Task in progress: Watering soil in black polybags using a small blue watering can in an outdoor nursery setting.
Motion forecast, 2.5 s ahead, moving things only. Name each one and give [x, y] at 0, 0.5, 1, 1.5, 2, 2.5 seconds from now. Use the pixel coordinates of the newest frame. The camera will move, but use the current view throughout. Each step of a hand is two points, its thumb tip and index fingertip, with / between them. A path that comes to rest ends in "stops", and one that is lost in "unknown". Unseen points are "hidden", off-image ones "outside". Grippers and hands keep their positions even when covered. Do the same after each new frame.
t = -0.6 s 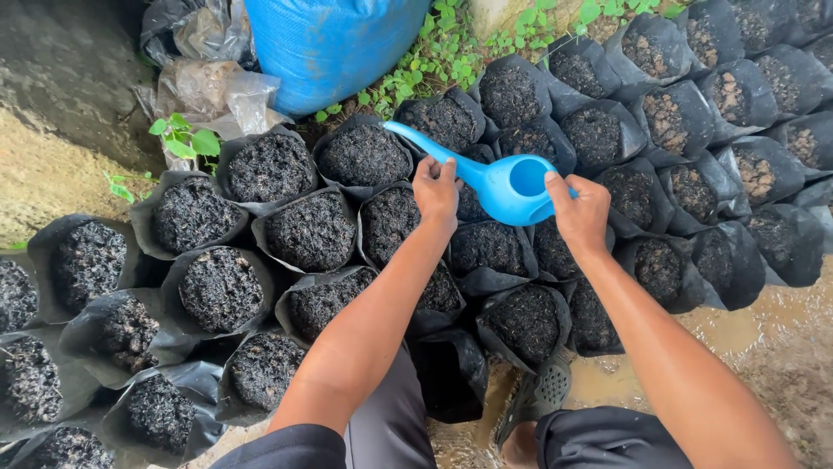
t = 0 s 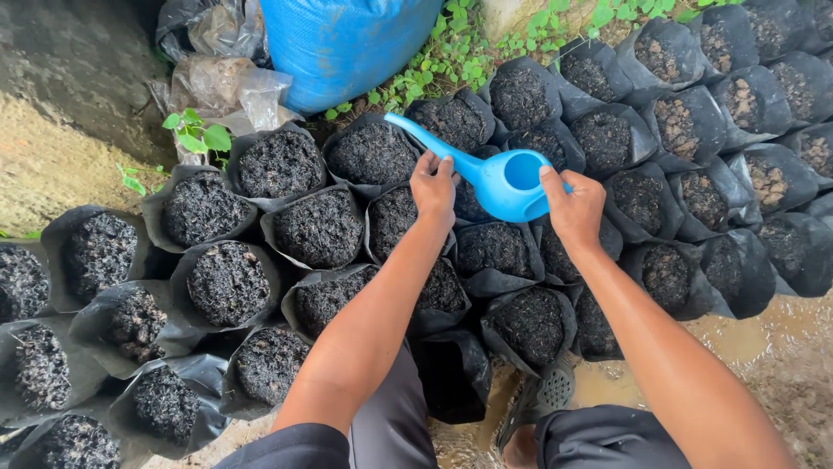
small blue watering can: [509, 185] [493, 177] [482, 177] [481, 177] [489, 175] [488, 176]
left hand: [446, 159]/[430, 156] [432, 159]/[417, 149] [421, 160]/[405, 153] [425, 158]/[406, 153] [435, 156]/[418, 151] [434, 150]/[416, 151]
right hand: [546, 168]/[557, 206] [532, 160]/[540, 196] [516, 160]/[529, 194] [514, 160]/[528, 193] [526, 159]/[536, 195] [523, 161]/[536, 196]

